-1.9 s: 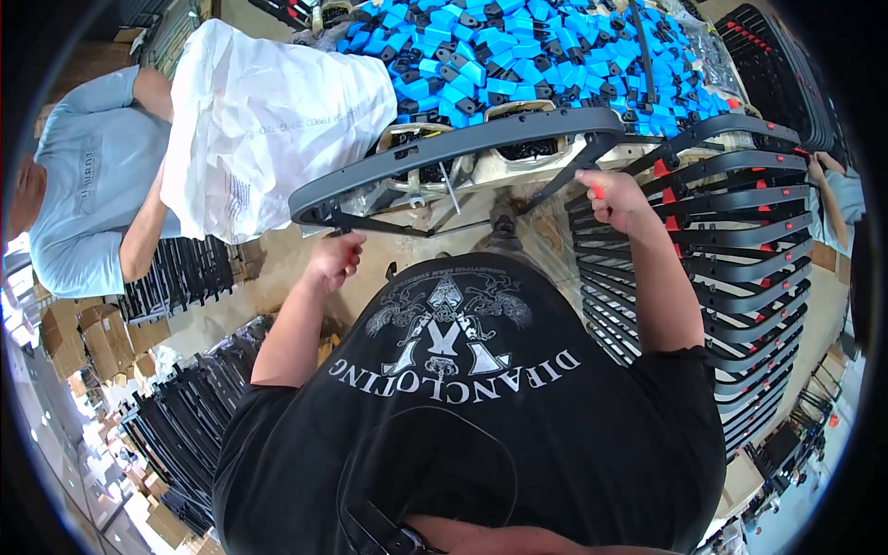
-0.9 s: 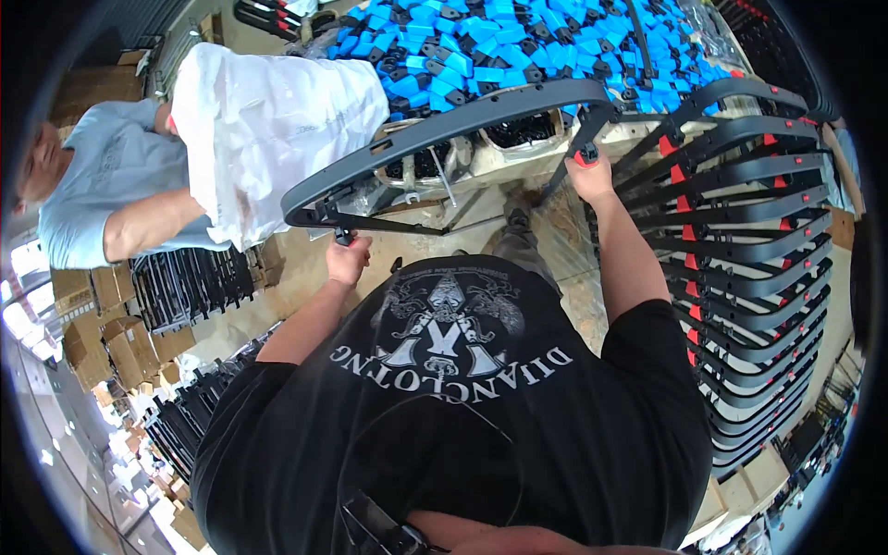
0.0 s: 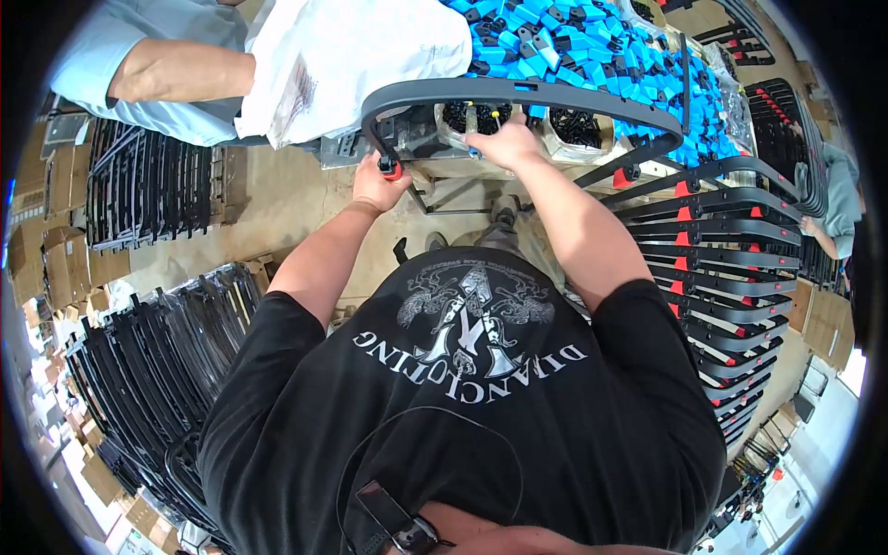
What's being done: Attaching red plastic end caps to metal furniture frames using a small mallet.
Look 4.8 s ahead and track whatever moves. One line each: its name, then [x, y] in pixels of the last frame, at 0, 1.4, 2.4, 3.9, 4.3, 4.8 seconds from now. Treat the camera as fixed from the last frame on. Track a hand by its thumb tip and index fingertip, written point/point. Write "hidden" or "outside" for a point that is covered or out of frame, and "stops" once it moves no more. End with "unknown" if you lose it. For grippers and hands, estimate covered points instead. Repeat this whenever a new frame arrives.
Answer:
silver ratchet wrench: [473, 139] [497, 167] [413, 171] [521, 260] [500, 187] [486, 121]
yellow and black hand tool: [495, 118] [374, 175] [374, 157] [369, 205] [488, 181] [481, 124]
left hand: [407, 176]/[395, 160] [382, 189]/[372, 179] [356, 154]/[358, 163] [373, 213]/[365, 197] [485, 187]/[483, 174] [449, 205]/[443, 203]
right hand: [472, 140]/[518, 126] [481, 191]/[485, 192] [405, 192]/[416, 181] [505, 254]/[507, 261] [485, 207]/[486, 205] [511, 152]/[508, 133]

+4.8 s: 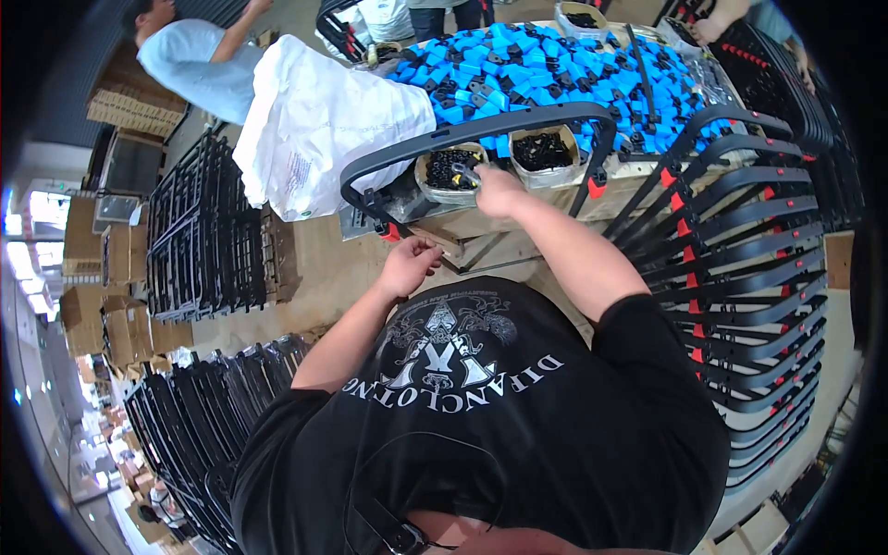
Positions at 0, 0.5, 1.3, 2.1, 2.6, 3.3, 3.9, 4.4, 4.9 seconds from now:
left hand: [438, 249]/[436, 249] [392, 299]/[391, 299] [271, 145]/[262, 146] [316, 15]/[317, 9] [355, 97]/[353, 92] [374, 93]/[370, 83] [365, 99]/[367, 93] [373, 95]/[373, 90] [378, 36]/[376, 34]
right hand: [485, 193]/[482, 178] [503, 189]/[505, 176] [541, 94]/[558, 98] [456, 65]/[467, 62] [469, 83]/[481, 81] [461, 84]/[473, 80] [457, 85]/[469, 83] stops

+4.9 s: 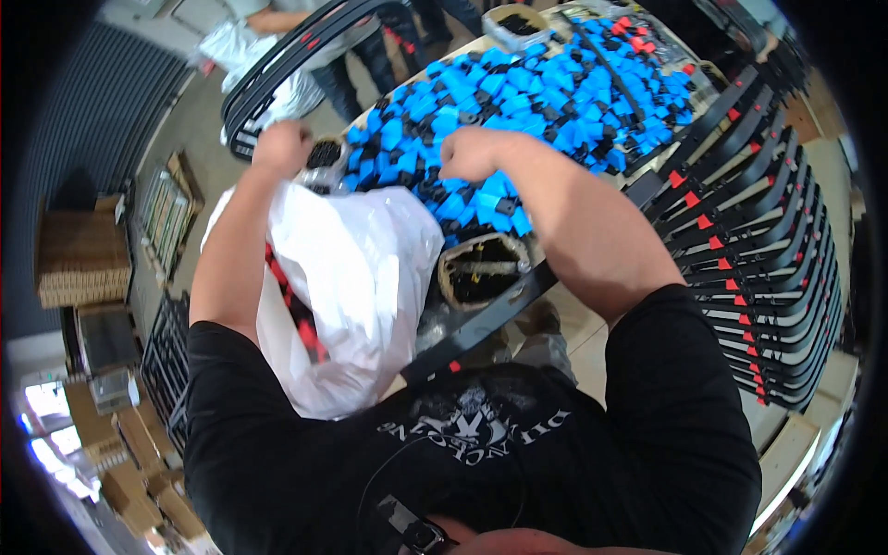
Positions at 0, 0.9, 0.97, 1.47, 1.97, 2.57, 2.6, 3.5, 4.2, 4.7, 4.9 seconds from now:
black metal furniture frame: [479, 330] [479, 330] [479, 330] [479, 330] [479, 330] [479, 330] [479, 330] [568, 231] [531, 247] [567, 299] [578, 346]
red plastic end cap: [449, 369] [449, 369] [449, 369] [449, 369] [449, 369] [449, 369] [449, 369] [448, 366] [443, 364] [463, 385] [465, 405]
small red plastic insert: hidden [469, 346] [479, 338] [499, 291] [507, 287] [507, 281] [507, 282] hidden hidden hidden [545, 382]
left hand: [313, 143]/[307, 139] [489, 346]/[480, 332] [491, 343]/[482, 330] [508, 304]/[497, 282] [511, 301]/[502, 290] [502, 286]/[493, 270] [496, 281]/[487, 261] [593, 249]/[542, 254] [500, 270]/[489, 276] [543, 333]/[534, 329] [541, 394]/[538, 373]
right hand: [447, 180]/[454, 170] [402, 200]/[406, 195] [402, 200]/[406, 195] [405, 193]/[420, 190] [408, 191]/[411, 181] [478, 126]/[474, 118] [477, 123]/[474, 117] [465, 140]/[463, 131] [461, 148]/[461, 138] [492, 191]/[488, 180] [523, 246]/[519, 232]

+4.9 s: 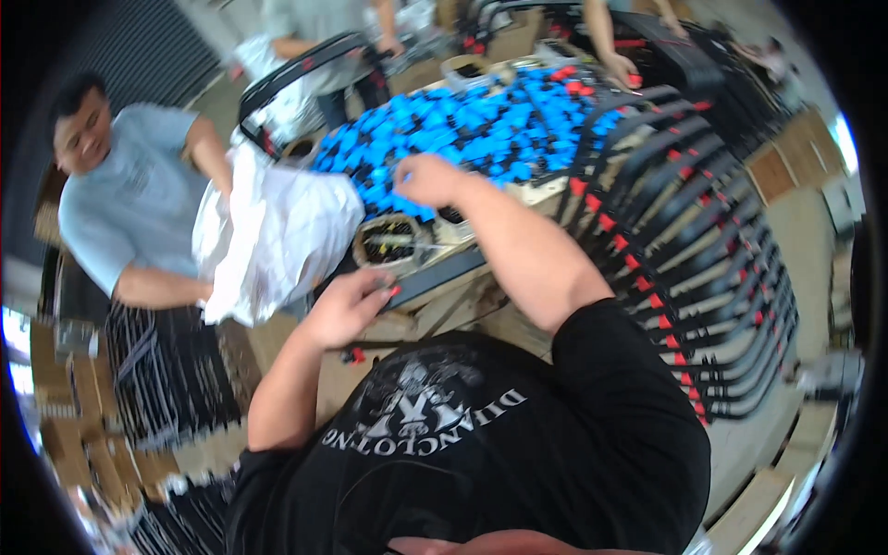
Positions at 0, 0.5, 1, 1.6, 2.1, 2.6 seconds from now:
black metal furniture frame: [433, 275] [430, 435] [528, 469] [687, 520] [747, 493] [779, 434]
red plastic end cap: [357, 355] hidden hidden [652, 522] [727, 538] [781, 454]
small red plastic insert: [394, 290] [399, 398] [504, 430] [674, 502] [741, 489] [767, 431]
left hand: [386, 295]/[391, 283] [395, 418]/[401, 388] [421, 414]/[417, 409] [675, 492]/[678, 486] [722, 462]/[726, 452] [734, 432]/[734, 427]
right hand: [399, 195]/[403, 191] [432, 344]/[438, 327] [599, 403]/[600, 390] [691, 518]/[679, 521] [767, 531]/[757, 537] [815, 428]/[807, 439]

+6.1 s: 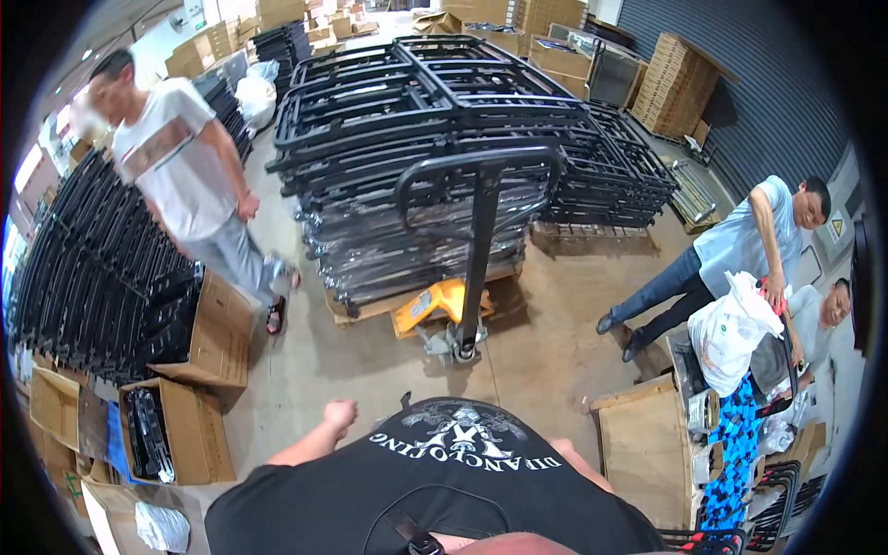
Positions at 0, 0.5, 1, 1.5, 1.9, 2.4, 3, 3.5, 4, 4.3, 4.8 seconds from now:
black metal furniture frame: [486, 69] [486, 69] [486, 69] [495, 69] [506, 52] [530, 36] [620, 95] [676, 172] [683, 227] [705, 238] [754, 251]
left hand: [355, 402]/[356, 406] [465, 156]/[450, 136] [464, 177]/[447, 166] [450, 176]/[442, 164] [449, 174]/[441, 164] [447, 172]/[440, 166] [455, 174]/[442, 165] [605, 236]/[599, 219] [579, 163]/[581, 177] [603, 180]/[607, 192] [685, 200]/[678, 204]
right hand: [540, 443]/[541, 446] [543, 344]/[540, 347] [587, 212]/[584, 216] [551, 93]/[536, 95] [554, 57]/[555, 64] outside/[564, 5] [717, 108]/[710, 115] [764, 297]/[754, 311] [747, 338]/[740, 352] [740, 398]/[728, 408] [692, 478]/[688, 492]

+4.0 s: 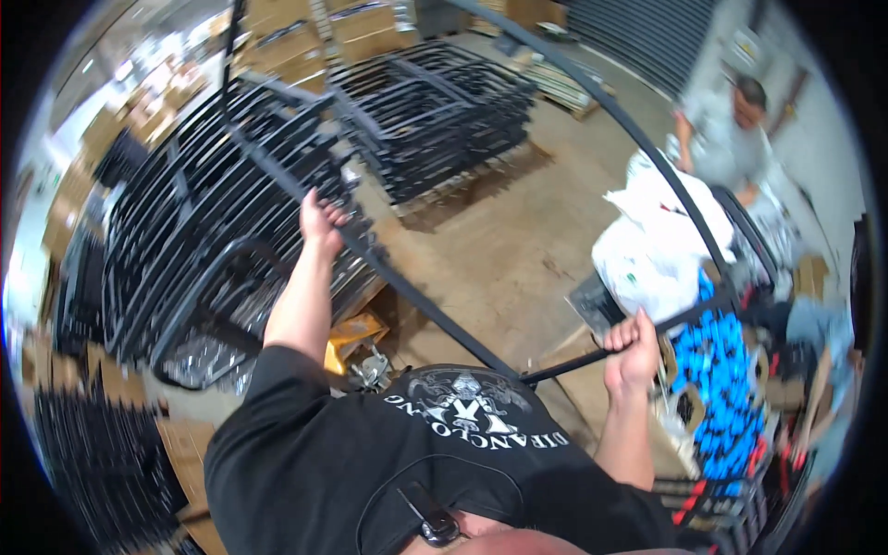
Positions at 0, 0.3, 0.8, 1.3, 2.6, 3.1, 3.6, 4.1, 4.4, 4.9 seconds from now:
black metal furniture frame: [472, 194] [512, 193] [603, 182] [738, 324] [615, 388] [680, 354] [662, 361] stops
left hand: [314, 191]/[321, 208] [340, 198]/[350, 211] [407, 191]/[399, 204] [501, 327]/[491, 329] [529, 346]/[525, 339] [643, 310]/[649, 293] [643, 307]/[644, 297] [646, 290]/[643, 293] [675, 322]/[681, 305] [611, 361]/[610, 357]
right hand: [649, 311]/[640, 339] [661, 395]/[643, 417] [615, 502]/[623, 506] [667, 472]/[661, 477] [662, 497]/[662, 500] [741, 422]/[739, 424] [737, 415]/[726, 422] [738, 433]/[737, 436] [679, 422]/[683, 416] [670, 402]/[670, 395]

